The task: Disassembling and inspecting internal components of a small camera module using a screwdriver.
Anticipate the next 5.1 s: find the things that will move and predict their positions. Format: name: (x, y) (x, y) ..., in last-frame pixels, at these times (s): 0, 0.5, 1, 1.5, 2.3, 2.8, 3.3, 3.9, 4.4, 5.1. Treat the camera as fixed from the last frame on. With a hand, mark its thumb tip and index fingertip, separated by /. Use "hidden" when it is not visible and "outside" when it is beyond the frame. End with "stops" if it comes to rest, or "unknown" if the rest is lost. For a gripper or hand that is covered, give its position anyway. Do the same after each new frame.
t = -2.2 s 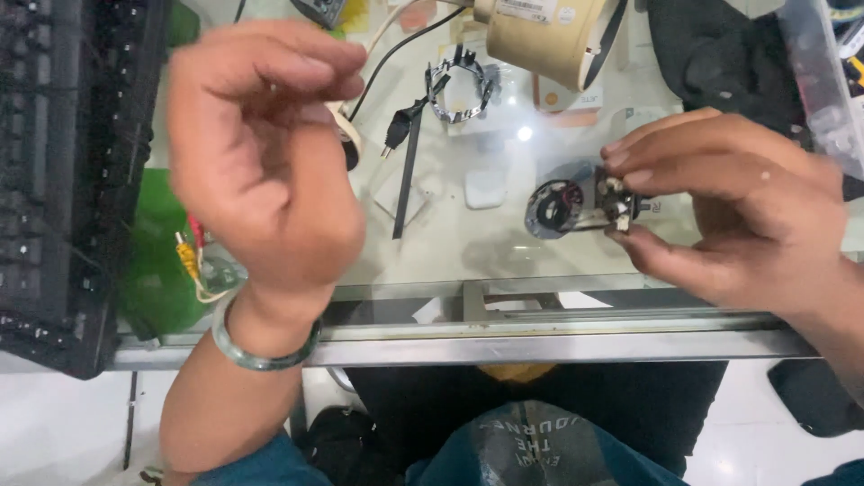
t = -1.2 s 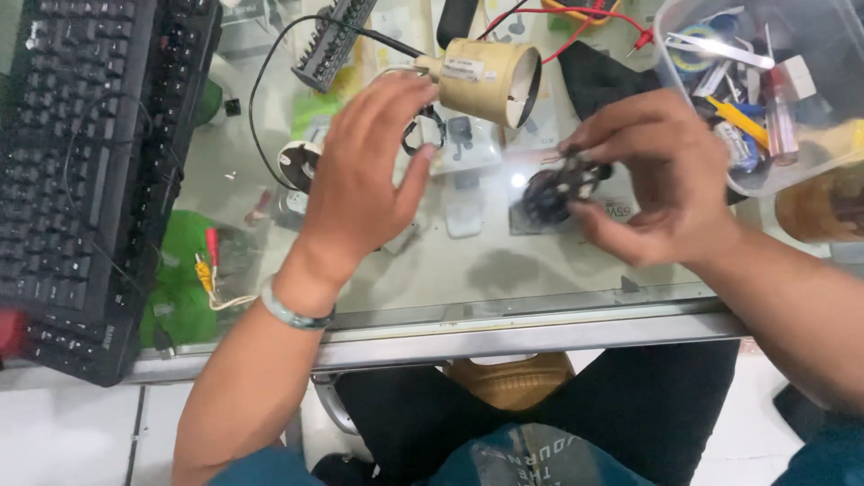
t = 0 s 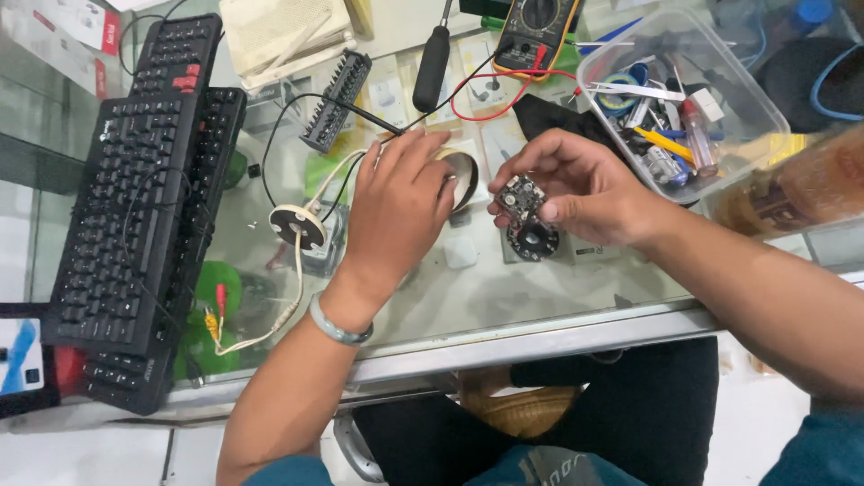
camera circuit board with LED ring: (522, 207) (509, 205) (505, 205) (517, 197) (536, 172) (505, 199) (511, 202) (503, 215) (496, 209) (488, 222)
black plastic ring bracket: (377, 182) (377, 182) (377, 182) (377, 182) (383, 197) (343, 167) (443, 267) (412, 263) stops
beige camera housing with cable and base: (451, 180) (448, 195) (446, 199) (402, 187) stops
left hand: (451, 180)/(445, 174) (465, 197)/(465, 196) (461, 208)/(459, 206) (260, 179)/(266, 165) (391, 221)/(380, 158) (365, 191)/(344, 137) (455, 297)/(460, 241) (495, 277)/(487, 210) (488, 267)/(451, 191) (478, 257)/(448, 191)
right hand: (538, 220)/(520, 171) (526, 214)/(508, 168) (515, 224)/(504, 178) (519, 220)/(535, 169) (538, 188)/(576, 140) (512, 216)/(508, 168) (517, 222)/(511, 175) (522, 234)/(511, 180) (522, 228)/(535, 190) (498, 232)/(491, 192)

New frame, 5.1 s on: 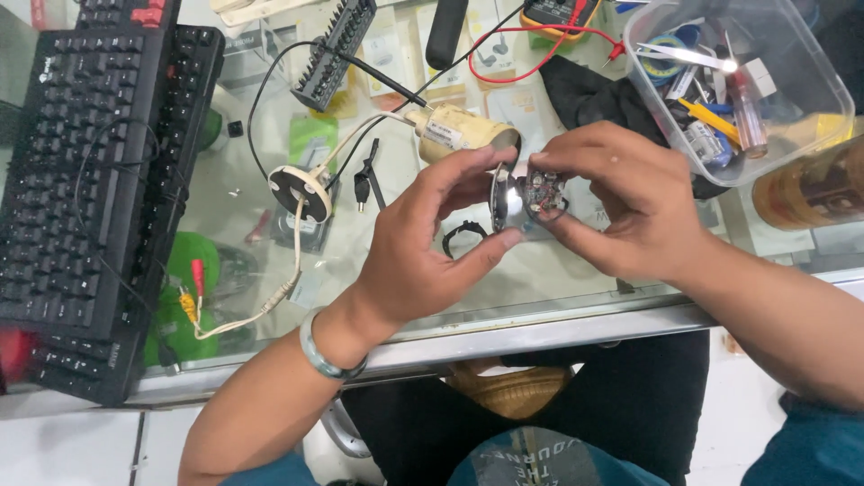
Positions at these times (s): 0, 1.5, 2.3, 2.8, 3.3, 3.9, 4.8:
camera circuit board with LED ring: (532, 196) (510, 199) (523, 183) (527, 198) (525, 182) (524, 184) (529, 205)
left hand: (518, 237)/(491, 156) (476, 191)/(474, 175) (488, 199)/(492, 151) (489, 204)/(499, 155) (493, 210)/(504, 154) (510, 229)/(499, 174) (518, 230)/(506, 173)
right hand: (539, 209)/(536, 161) (525, 237)/(524, 178) (533, 219)/(547, 157) (534, 229)/(551, 177) (533, 216)/(554, 161) (537, 207)/(550, 157) (555, 225)/(543, 169)

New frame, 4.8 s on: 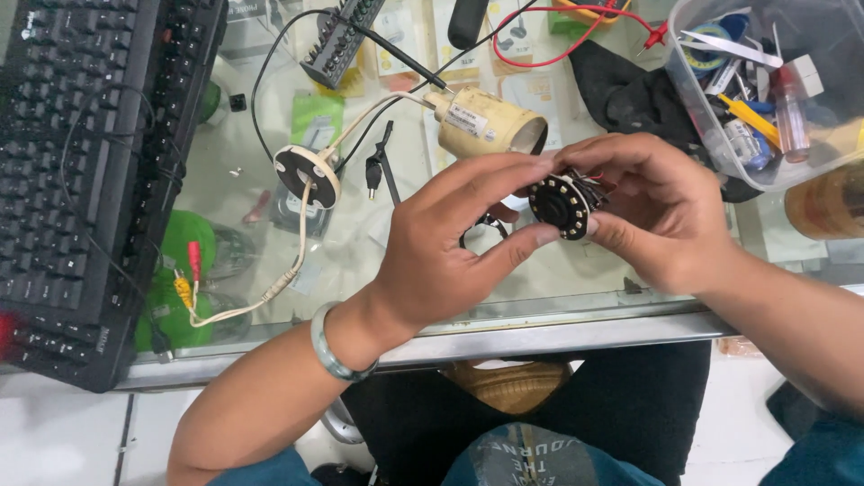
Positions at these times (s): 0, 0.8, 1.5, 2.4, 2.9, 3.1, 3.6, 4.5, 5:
camera circuit board with LED ring: (564, 203) (554, 193) (551, 191) (536, 200) (544, 197) (540, 197) (537, 207) (530, 219) (500, 171)
left hand: (554, 229)/(548, 167) (529, 206)/(526, 155) (524, 201)/(525, 157) (554, 223)/(556, 162) (552, 229)/(555, 157) (552, 230)/(552, 157) (536, 275)/(552, 166) (547, 244)/(565, 198) (513, 201)/(516, 146)
right hand: (589, 224)/(578, 163) (577, 195)/(570, 131) (575, 195)/(570, 129) (559, 219)/(568, 127) (562, 219)/(562, 122) (563, 219)/(566, 123) (555, 230)/(545, 133) (556, 230)/(542, 138) (570, 201)/(556, 153)

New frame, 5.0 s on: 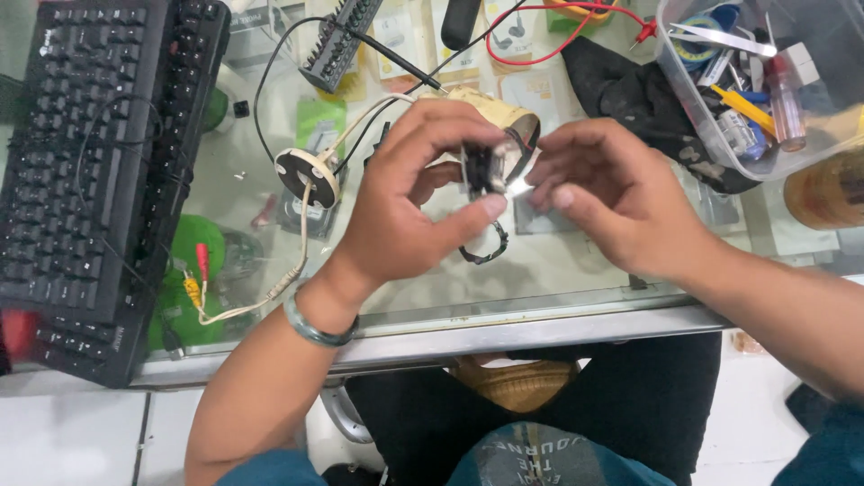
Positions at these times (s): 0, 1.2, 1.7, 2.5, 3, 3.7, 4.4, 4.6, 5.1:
camera circuit board with LED ring: (486, 167) (480, 155) (502, 160) (520, 181) (522, 185) (527, 193) (527, 206) stops
black plastic ring bracket: (483, 243) (556, 202) (605, 157) (555, 186) (552, 188) (552, 191) (566, 201) (569, 202) (575, 204)
left hand: (499, 196)/(501, 143) (437, 156)/(501, 112) (477, 178)/(509, 114) (507, 219)/(524, 137) (516, 231)/(521, 140) (533, 247)/(525, 153) (530, 266)/(521, 165) (532, 270)/(523, 173) (526, 274)/(519, 169)
right hand: (558, 196)/(545, 149) (562, 241)/(583, 171) (606, 212)/(665, 99) (564, 222)/(596, 147) (564, 220)/(579, 161) (554, 226)/(578, 188) (565, 247)/(606, 205) (561, 252)/(609, 200) (584, 240)/(621, 209)

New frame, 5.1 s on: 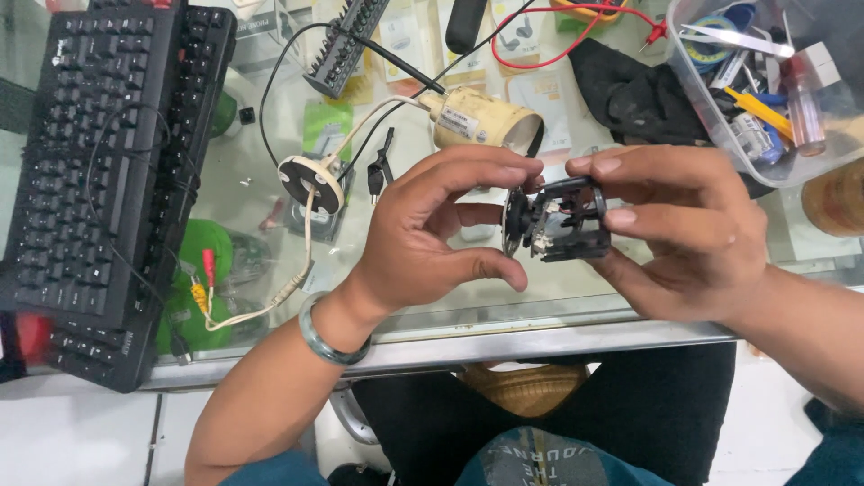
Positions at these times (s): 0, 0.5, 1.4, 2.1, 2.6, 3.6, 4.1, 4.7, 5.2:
camera circuit board with LED ring: (527, 221) (518, 206) (519, 199) (516, 206) (516, 215) (514, 203) (524, 198) (525, 206) (524, 208)
black plastic ring bracket: (574, 219) (590, 203) (563, 207) (581, 205) (568, 207) (548, 204) (551, 198) (551, 204) (548, 209)
left hand: (526, 286)/(518, 180) (513, 234)/(518, 161) (522, 233)/(526, 162) (526, 236)/(527, 186) (531, 240)/(533, 191) (525, 230)/(527, 181) (530, 254)/(515, 167) (537, 267)/(521, 173) (541, 273)/(521, 180)
right hand: (587, 250)/(624, 220) (594, 256)/(641, 178) (572, 245)/(603, 199) (581, 244)/(632, 202) (584, 247)/(617, 201) (560, 242)/(579, 200) (568, 234)/(585, 197) (566, 239)/(587, 199) (567, 245)/(583, 206)

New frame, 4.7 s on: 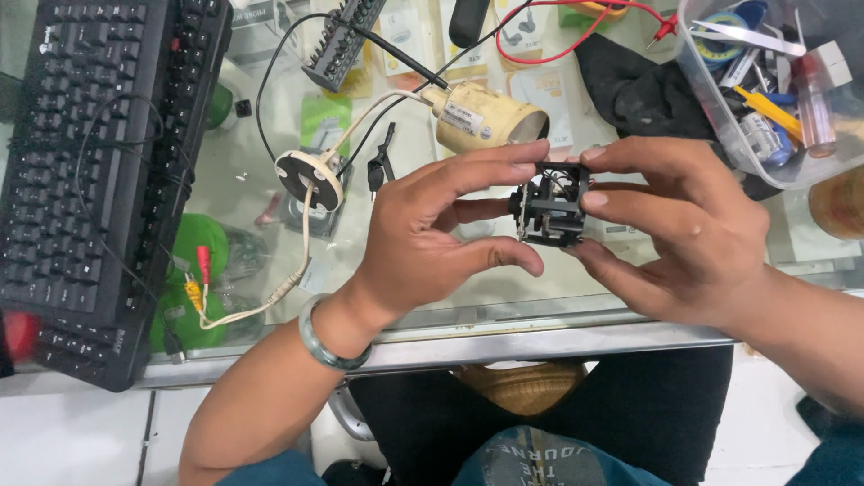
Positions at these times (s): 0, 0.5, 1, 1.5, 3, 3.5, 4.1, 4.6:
camera circuit board with LED ring: (532, 205) (530, 207) (533, 212) (542, 225) (537, 199) (534, 199) (537, 189) (541, 189)
black plastic ring bracket: (559, 204) (556, 209) (556, 213) (563, 229) (558, 202) (554, 201) (556, 190) (575, 194)
left hand: (543, 269)/(530, 172) (548, 274)/(530, 179) (545, 276)/(527, 181) (511, 264)/(539, 200) (523, 222)/(525, 163) (520, 224)/(527, 168) (524, 220)/(529, 158) (542, 239)/(545, 155)
right hand: (572, 240)/(597, 199) (573, 246)/(592, 206) (574, 256)/(590, 220) (586, 264)/(599, 247) (571, 249)/(592, 171) (558, 247)/(587, 175) (567, 239)/(586, 161) (578, 242)/(583, 151)

